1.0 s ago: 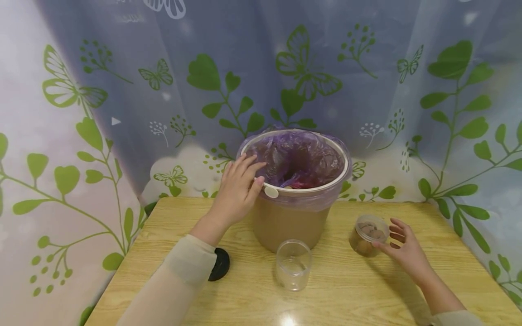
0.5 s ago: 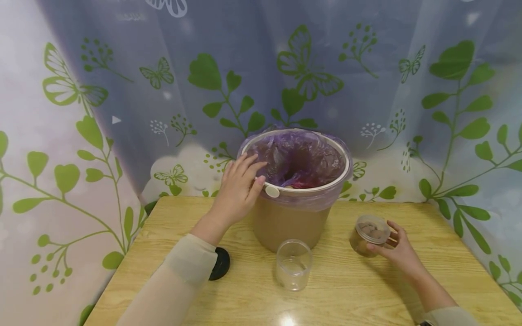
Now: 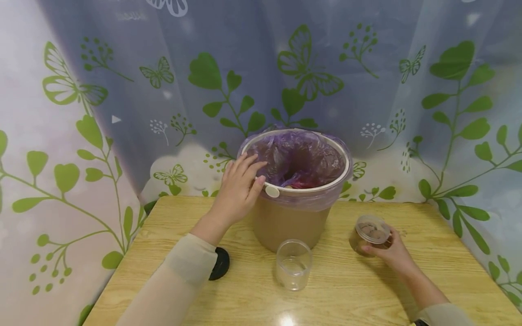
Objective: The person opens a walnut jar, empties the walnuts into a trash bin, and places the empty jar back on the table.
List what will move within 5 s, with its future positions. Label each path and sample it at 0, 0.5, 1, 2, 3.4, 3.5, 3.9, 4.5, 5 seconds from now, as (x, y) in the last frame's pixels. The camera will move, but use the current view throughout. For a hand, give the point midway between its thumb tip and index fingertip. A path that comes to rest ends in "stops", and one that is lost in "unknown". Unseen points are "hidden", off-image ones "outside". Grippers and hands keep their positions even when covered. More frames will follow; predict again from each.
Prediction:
clear plastic jar of walnuts: (369, 235) (370, 236) (370, 236) (379, 235) (379, 230) (378, 230) (377, 230) (365, 233) (348, 235)
clear plastic screw lid: (373, 228) (373, 229) (373, 229) (381, 227) (382, 220) (382, 221) (380, 220) (367, 224) (349, 226)
right hand: (369, 231) (366, 230) (367, 231) (374, 227) (372, 221) (372, 221) (370, 222) (358, 226) (344, 228)

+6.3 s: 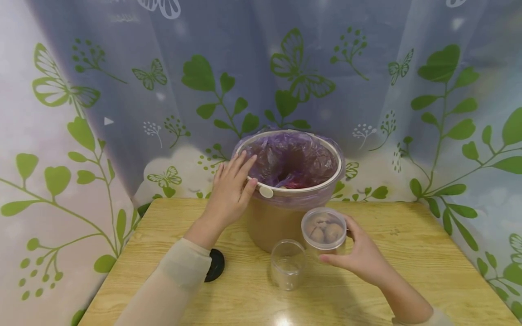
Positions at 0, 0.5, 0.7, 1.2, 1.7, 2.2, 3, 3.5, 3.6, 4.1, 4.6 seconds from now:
clear plastic jar of walnuts: (324, 235) (322, 236) (319, 237) (319, 237) (317, 238) (313, 238) (308, 237) (303, 239) (301, 239) (297, 240) (295, 240)
clear plastic screw lid: (324, 227) (322, 228) (319, 229) (319, 229) (317, 230) (313, 230) (308, 230) (302, 232) (300, 233) (294, 236) (290, 236)
right hand: (321, 230) (319, 230) (318, 231) (317, 232) (315, 232) (312, 233) (307, 232) (301, 233) (300, 234) stops

